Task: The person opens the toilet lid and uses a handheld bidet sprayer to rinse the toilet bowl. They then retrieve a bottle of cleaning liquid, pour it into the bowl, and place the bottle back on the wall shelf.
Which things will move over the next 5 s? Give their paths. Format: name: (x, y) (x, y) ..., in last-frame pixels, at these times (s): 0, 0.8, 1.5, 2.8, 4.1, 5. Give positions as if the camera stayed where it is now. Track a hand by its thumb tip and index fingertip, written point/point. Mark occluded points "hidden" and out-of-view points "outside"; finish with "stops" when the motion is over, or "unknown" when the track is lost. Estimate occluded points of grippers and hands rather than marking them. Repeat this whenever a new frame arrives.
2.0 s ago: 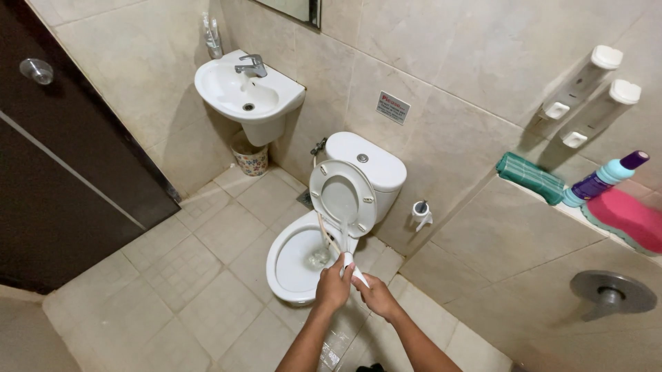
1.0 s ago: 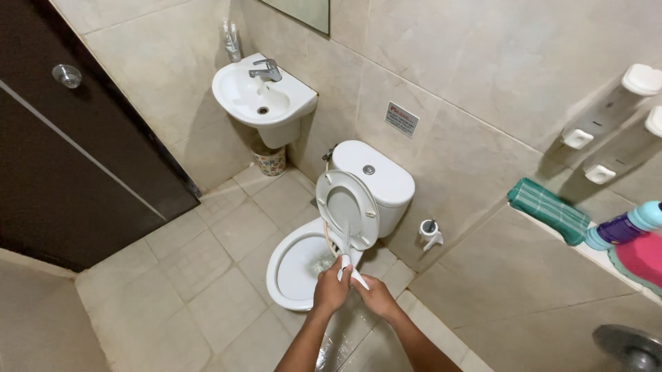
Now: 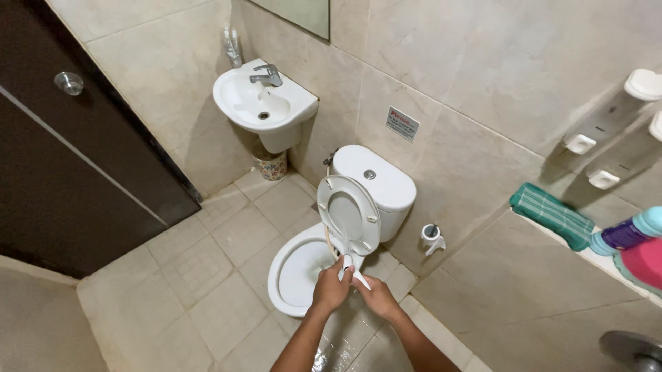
white handheld bidet sprayer with hose: (354, 272) (325, 282) (296, 287) (328, 298) (341, 311) (290, 330)
left hand: (352, 267)/(342, 256) (320, 276)/(325, 263) (289, 283)/(293, 270) (325, 294)/(322, 278) (338, 307)/(337, 290) (282, 329)/(278, 315)
right hand: (354, 279)/(351, 281) (322, 288)/(324, 296) (293, 296)/(296, 299) (325, 309)/(326, 311) (342, 320)/(336, 320) (290, 339)/(290, 335)

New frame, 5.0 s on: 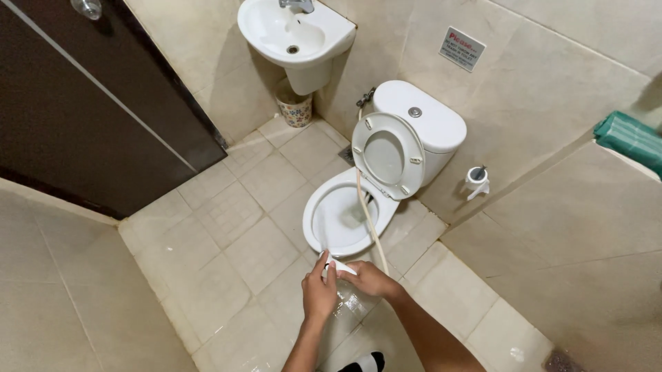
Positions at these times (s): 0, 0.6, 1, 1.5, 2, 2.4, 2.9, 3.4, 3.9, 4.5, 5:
white handheld bidet sprayer with hose: (338, 266) (354, 279) (383, 275) (376, 272) (330, 284) (328, 273) (365, 255) (381, 240) (370, 228) (352, 239) (340, 259)
left hand: (332, 264)/(326, 251) (349, 279)/(342, 268) (377, 274)/(370, 262) (371, 270)/(363, 257) (328, 287)/(317, 275) (323, 276)/(312, 263) (362, 258)/(353, 242) (377, 238)/(371, 225) (367, 224)/(362, 214) (348, 241)/(345, 228) (336, 266)/(329, 250)
right hand: (338, 274)/(335, 272) (354, 289)/(364, 292) (382, 284)/(396, 289) (377, 279)/(386, 283) (336, 293)/(339, 294) (331, 283)/(332, 279) (366, 266)/(367, 265) (380, 249)/(384, 255) (369, 236)/(374, 242) (353, 247)/(368, 253) (341, 268)/(342, 263)

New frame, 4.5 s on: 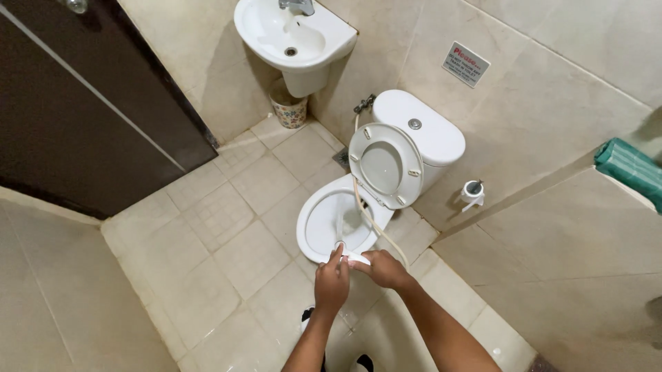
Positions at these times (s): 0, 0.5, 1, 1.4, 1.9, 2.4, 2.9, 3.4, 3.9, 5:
white handheld bidet sprayer with hose: (349, 255) (336, 278) (337, 292) (354, 294) (372, 293) (377, 288) (364, 293) (338, 303) (337, 304) (350, 293)
left hand: (345, 259)/(342, 244) (332, 285)/(326, 268) (332, 300)/(323, 286) (348, 301)/(341, 287) (365, 301)/(359, 284) (369, 299)/(364, 276) (358, 302)/(352, 282) (334, 318)/(324, 297) (335, 320)/(324, 297) (347, 305)/(335, 283)
right hand: (349, 265)/(364, 269) (338, 287)/(338, 281) (337, 303)/(342, 298) (352, 304)/(370, 307) (369, 304)/(387, 300) (372, 299)/(388, 299) (362, 302)/(380, 307) (337, 319)/(350, 317) (337, 318)/(354, 315) (350, 305)/(361, 302)

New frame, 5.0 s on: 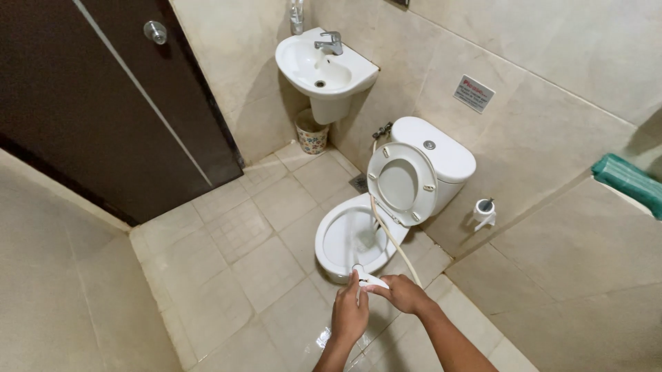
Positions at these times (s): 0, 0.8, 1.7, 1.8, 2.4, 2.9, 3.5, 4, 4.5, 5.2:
white handheld bidet sprayer with hose: (367, 279) (371, 311) (412, 297) (413, 298) (390, 307) (376, 306) (388, 293) (397, 280) (399, 270) (407, 250)
left hand: (364, 289)/(353, 270) (372, 325)/(355, 308) (416, 314)/(395, 296) (417, 315)/(396, 296) (397, 322)/(375, 304) (384, 320)/(361, 304) (393, 305)/(373, 285) (400, 285)/(385, 268) (400, 276)/(388, 257) (408, 269)/(401, 239)
right hand: (367, 289)/(377, 291) (376, 323)/(383, 321) (418, 308)/(427, 299) (419, 308)/(428, 300) (397, 317)/(401, 314) (382, 315)/(386, 312) (392, 303)/(400, 304) (401, 290)/(403, 294) (396, 291)/(405, 282) (411, 270)/(425, 237)

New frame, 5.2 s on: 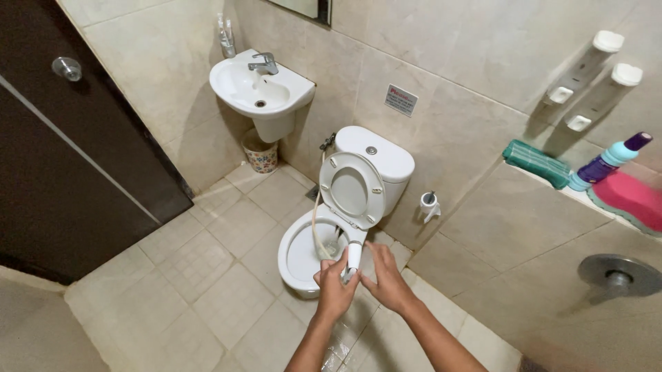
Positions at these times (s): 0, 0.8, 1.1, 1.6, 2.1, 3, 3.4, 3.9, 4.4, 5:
white handheld bidet sprayer with hose: (354, 257) (377, 246) (377, 222) (382, 183) (363, 173) hidden hidden (314, 121) (310, 119) (310, 127)
left hand: (358, 275)/(347, 247) (371, 265)/(357, 237) (365, 244)/(352, 222) (372, 201)/(368, 171) (354, 187)/(353, 163) (304, 165)/(301, 147) (307, 155)/(306, 136) (316, 137)/(319, 125) (312, 134)/(313, 123) (311, 143)/(313, 132)
right hand: (361, 275)/(368, 241) (388, 254)/(388, 239) (386, 232)/(388, 218) (377, 192)/(385, 180) (358, 181)/(365, 177) (315, 163)/(297, 150) (316, 145)/(302, 136) (317, 121)/(314, 118) (312, 123)/(306, 117) (307, 123)/(307, 125)

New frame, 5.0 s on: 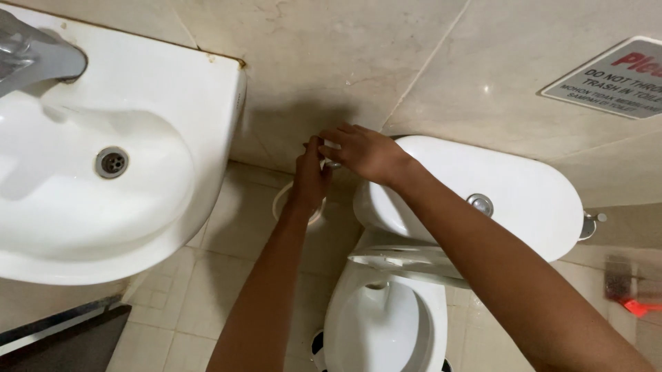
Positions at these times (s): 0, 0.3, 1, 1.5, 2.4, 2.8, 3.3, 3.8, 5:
white handheld bidet sprayer with hose: (330, 153) (330, 156) hidden hidden (370, 174) stops
left hand: (328, 166)/(326, 141) (329, 169)/(327, 144) (334, 172)/(315, 137) (347, 181)/(327, 142) (560, 263)/(594, 210) outside outside outside outside
right hand: (326, 157)/(318, 147) (338, 161)/(325, 151) (333, 168)/(324, 143) (336, 173)/(332, 140) (574, 284)/(623, 247) outside outside outside outside

